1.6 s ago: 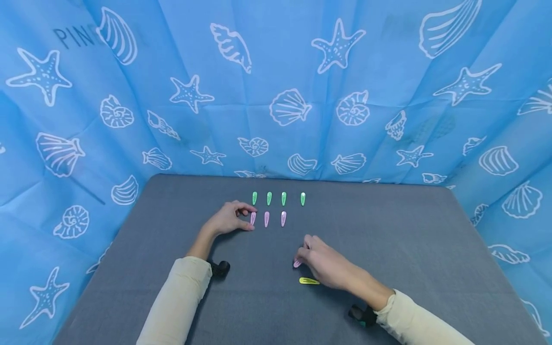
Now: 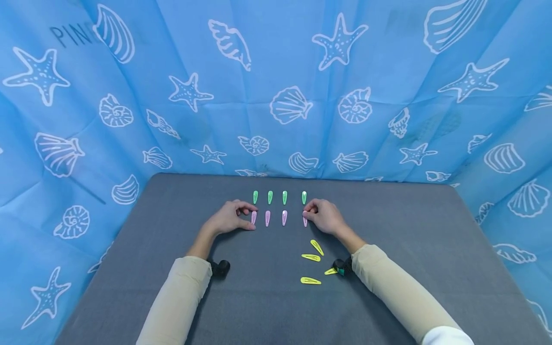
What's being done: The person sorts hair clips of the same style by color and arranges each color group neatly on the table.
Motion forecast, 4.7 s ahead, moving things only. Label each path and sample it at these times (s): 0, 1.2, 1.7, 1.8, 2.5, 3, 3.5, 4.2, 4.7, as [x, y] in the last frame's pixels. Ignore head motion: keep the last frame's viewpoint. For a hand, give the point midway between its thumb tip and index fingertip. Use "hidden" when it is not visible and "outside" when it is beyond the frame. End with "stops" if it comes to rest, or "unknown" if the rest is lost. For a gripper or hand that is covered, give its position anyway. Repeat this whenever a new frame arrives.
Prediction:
yellow hair clip: [311, 257] [311, 257] [311, 257] [311, 257] [311, 257] [312, 258] [300, 258] [252, 239] [250, 242]
left hand: [262, 220] [276, 222] [303, 244] [308, 248] [318, 263] [315, 260] [305, 254] [259, 238] [258, 238]
right hand: [310, 214] [324, 222] [325, 239] [325, 241] [322, 246] stops

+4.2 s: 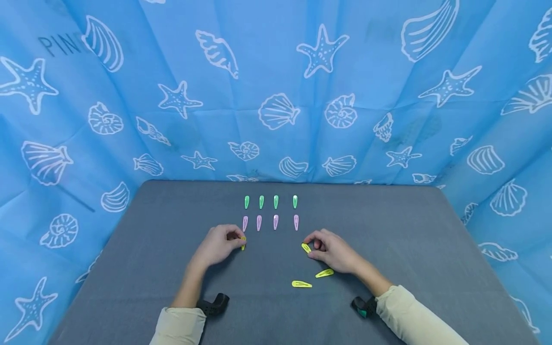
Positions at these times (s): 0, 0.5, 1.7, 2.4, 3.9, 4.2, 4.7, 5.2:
yellow hair clip: [307, 248] [307, 248] [302, 248] [268, 253] [256, 247] stops
right hand: [311, 250] [311, 251] [305, 249] [273, 248] [267, 240] [280, 252] [300, 267] [303, 281]

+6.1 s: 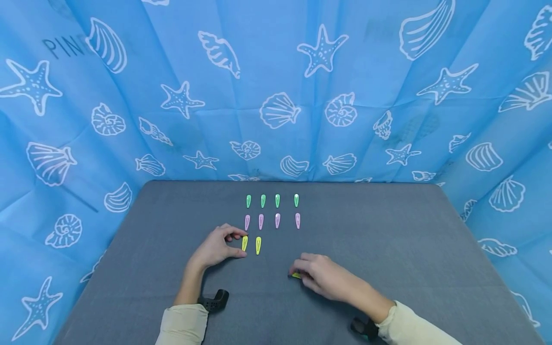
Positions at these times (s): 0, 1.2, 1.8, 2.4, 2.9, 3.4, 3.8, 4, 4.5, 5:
yellow hair clip: [298, 275] [277, 245] stops
yellow hair clip: hidden [324, 271] [324, 271] [324, 271] [324, 271] [324, 271] [324, 271] [324, 269] [320, 258] [318, 244]
right hand: [299, 276] [282, 240] [281, 235] [284, 239] [304, 246] [323, 257] [328, 267] [331, 269] [328, 260] [320, 240]

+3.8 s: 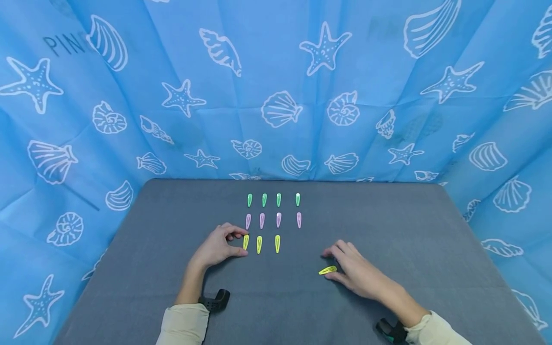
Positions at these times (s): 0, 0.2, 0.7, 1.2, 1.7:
yellow hair clip: [328, 270] [326, 269] [322, 258] [320, 244] [300, 245]
right hand: [329, 267] [332, 269] [330, 260] [321, 240] [304, 242]

